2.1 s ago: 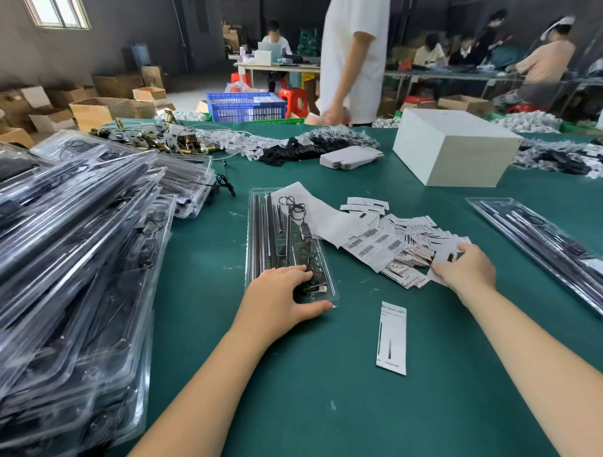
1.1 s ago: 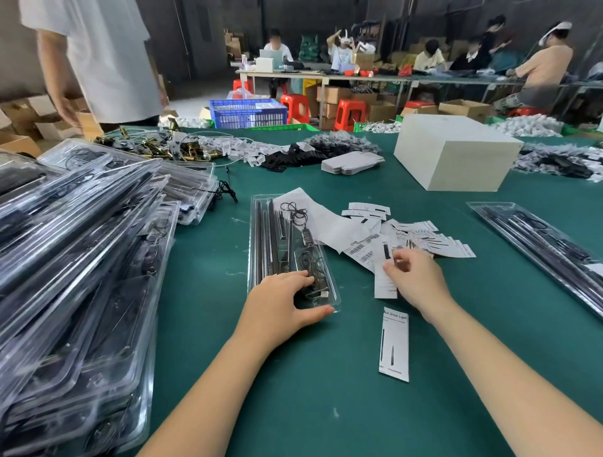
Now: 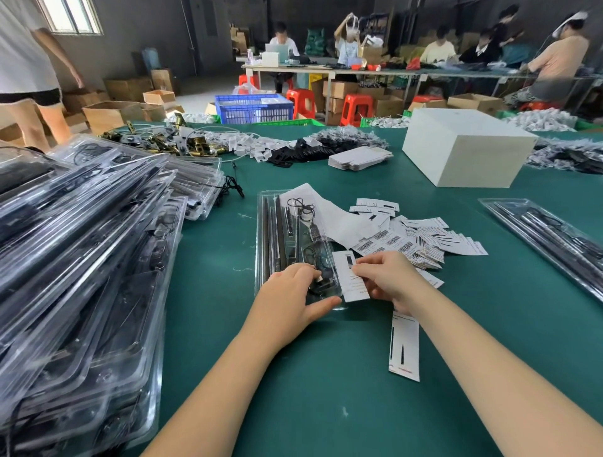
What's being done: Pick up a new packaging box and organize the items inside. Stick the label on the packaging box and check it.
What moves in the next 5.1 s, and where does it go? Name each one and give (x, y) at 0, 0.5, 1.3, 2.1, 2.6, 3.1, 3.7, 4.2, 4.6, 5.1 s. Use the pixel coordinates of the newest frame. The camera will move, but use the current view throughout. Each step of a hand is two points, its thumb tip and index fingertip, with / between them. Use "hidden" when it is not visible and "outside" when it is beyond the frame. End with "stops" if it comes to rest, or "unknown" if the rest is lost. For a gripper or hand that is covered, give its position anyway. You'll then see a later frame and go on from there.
white printed label card: (351, 275) (393, 268) (401, 268) (401, 268) (401, 268) (401, 268) (399, 271) (376, 250) (337, 274) (331, 268)
left hand: (337, 298)/(319, 275) (339, 301)/(322, 274) (339, 300)/(319, 273) (336, 294)/(323, 262) (317, 288)/(340, 267) (328, 293)/(329, 290) (324, 287)/(337, 282) stops
right hand: (351, 271)/(351, 267) (395, 257)/(390, 250) (339, 253)/(336, 251) (327, 265)/(326, 263) (329, 274)/(321, 276) (324, 277)/(321, 262) (378, 251)/(379, 243) (380, 255)/(385, 267) (333, 268)/(335, 261) (330, 261)/(333, 258)

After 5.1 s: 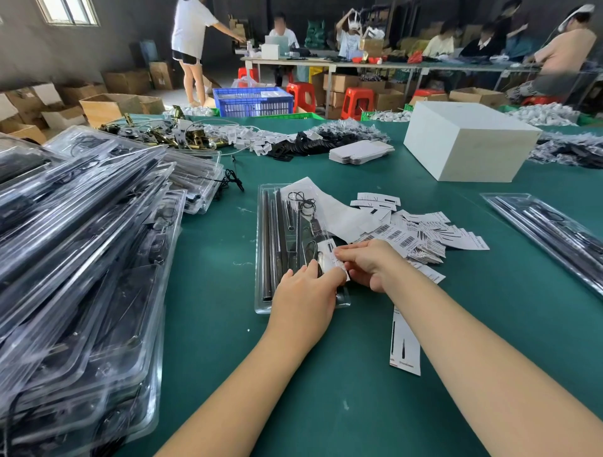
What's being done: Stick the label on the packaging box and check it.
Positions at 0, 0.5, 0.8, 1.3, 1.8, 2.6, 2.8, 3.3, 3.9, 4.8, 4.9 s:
left hand: (323, 283)/(334, 278) (323, 284)/(334, 278) (322, 284)/(333, 279) (324, 283)/(336, 275) (327, 281)/(339, 270) (331, 284)/(335, 276) (330, 286)/(332, 278) (329, 286)/(334, 276) (321, 285)/(335, 275) (317, 286)/(337, 265) (317, 286)/(346, 249)
right hand: (331, 255)/(333, 253) (333, 254)/(337, 252) (335, 256)/(337, 253) (333, 253)/(335, 249) (331, 252)/(333, 251) (333, 249)/(335, 245) (330, 251)/(334, 247) (329, 253)/(330, 252) (327, 258)/(330, 250) (331, 264)/(332, 258) (326, 266)/(326, 259)

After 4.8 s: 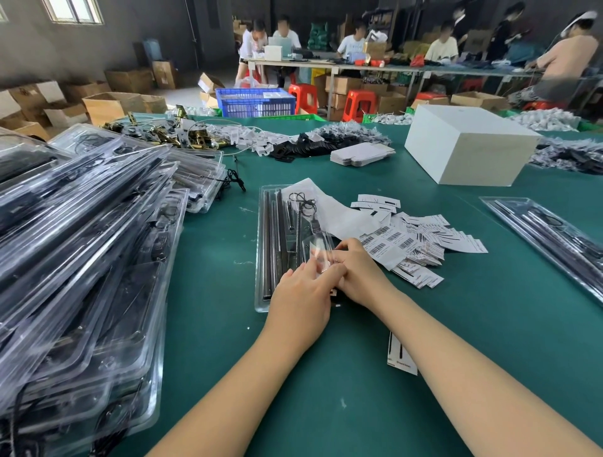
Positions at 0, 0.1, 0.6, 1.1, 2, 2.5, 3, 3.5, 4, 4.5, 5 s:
left hand: (316, 286)/(337, 265) (317, 286)/(345, 250) (345, 292)/(329, 271) (338, 286)/(326, 261) (342, 293)/(325, 264) (344, 293)/(328, 263) (348, 294)/(327, 254) (340, 301)/(317, 258) (340, 298)/(321, 255) (339, 297)/(321, 268) (340, 299)/(321, 265)
right hand: (330, 264)/(331, 258) (325, 267)/(326, 260) (319, 262)/(321, 248) (323, 268)/(322, 247) (334, 276)/(320, 253) (323, 258)/(325, 249) (330, 252)/(330, 252) (328, 264)/(331, 257) (344, 259)/(343, 256) (332, 264)/(329, 258) (328, 260)/(334, 259)

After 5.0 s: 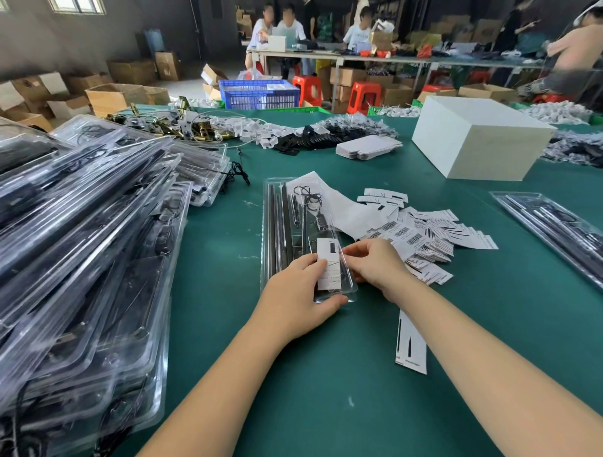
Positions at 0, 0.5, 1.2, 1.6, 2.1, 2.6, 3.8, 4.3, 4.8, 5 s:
clear plastic blister package with black rods and cable: (303, 238) (304, 239) (304, 239) (304, 238) (303, 238) (316, 241) (368, 215) (362, 211) (340, 225) (340, 230)
white printed label card: (329, 264) (329, 261) (330, 262) (330, 263) (330, 262) (339, 266) (363, 262) (348, 259) (335, 255) (334, 256)
left hand: (347, 296)/(328, 261) (346, 295)/(329, 260) (348, 300)/(330, 258) (350, 305)/(336, 266) (348, 302)/(337, 264) (346, 311)/(349, 272) (358, 278)/(354, 260) (336, 267)/(342, 256) (319, 264)/(326, 262) (318, 265)/(324, 266)
right hand: (335, 255)/(340, 254) (325, 245)/(329, 252) (336, 248)/(336, 255) (336, 250)/(346, 261) (338, 257)/(347, 265) (343, 246)/(337, 261) (387, 239)/(374, 250) (353, 246)/(358, 247) (350, 254)/(353, 260) (340, 264)/(347, 262)

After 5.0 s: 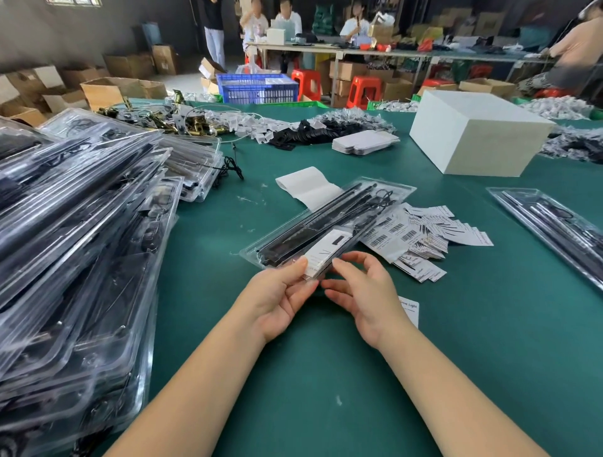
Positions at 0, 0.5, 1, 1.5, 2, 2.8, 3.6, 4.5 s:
clear plastic blister package with black rods and cable: (332, 226) (343, 223) (341, 224) (358, 203) (346, 218) (366, 213) (358, 215) (356, 215)
white printed label card: (325, 253) (335, 254) (337, 256) (345, 246) (339, 259) (351, 258) (340, 253) (342, 259)
left hand: (308, 261)/(315, 263) (317, 265)/(325, 262) (319, 268)/(325, 261) (326, 269)/(335, 261) (323, 276)/(329, 275) (330, 281)/(339, 284) (317, 272)/(327, 262) (323, 276)/(332, 259)
right hand: (331, 261)/(338, 259) (334, 264)/(346, 264) (336, 265)/(341, 261) (341, 245)/(334, 248) (335, 268)/(332, 257) (341, 259)/(345, 259) (341, 258)/(329, 253) (353, 243)/(345, 258)

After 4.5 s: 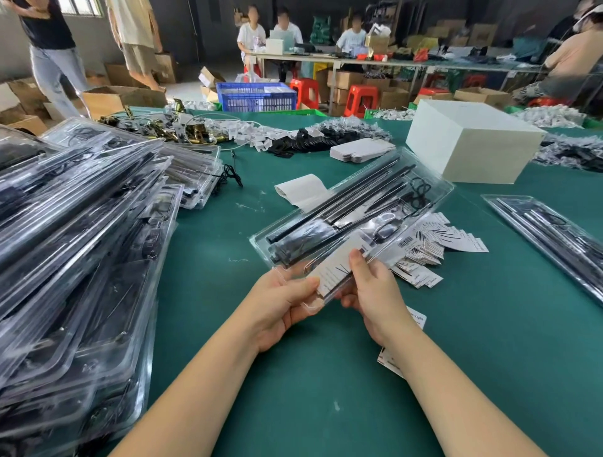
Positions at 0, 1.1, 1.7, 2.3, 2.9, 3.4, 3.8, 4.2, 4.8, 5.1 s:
clear plastic blister package with black rods and cable: (353, 222) (383, 242) (381, 241) (371, 235) (385, 247) (383, 239) (365, 230) (353, 229) (342, 217) (346, 213)
white printed label card: (339, 265) (356, 283) (352, 283) (349, 276) (360, 291) (359, 284) (347, 274) (339, 266) (334, 264) (341, 260)
left hand: (321, 282)/(329, 265) (331, 298)/(336, 274) (328, 297)/(333, 275) (325, 292)/(330, 271) (336, 306)/(338, 279) (332, 298)/(333, 272) (325, 289)/(332, 269) (318, 283)/(325, 277) (319, 276)/(324, 258) (324, 278)/(330, 261)
right hand: (350, 249)/(343, 264) (397, 249)/(400, 249) (399, 247)/(400, 247) (392, 239)/(386, 246) (401, 257)/(404, 257) (402, 242)/(401, 246) (383, 245)/(379, 250) (358, 248)/(353, 262) (344, 251)/(341, 258) (348, 255)/(344, 262)

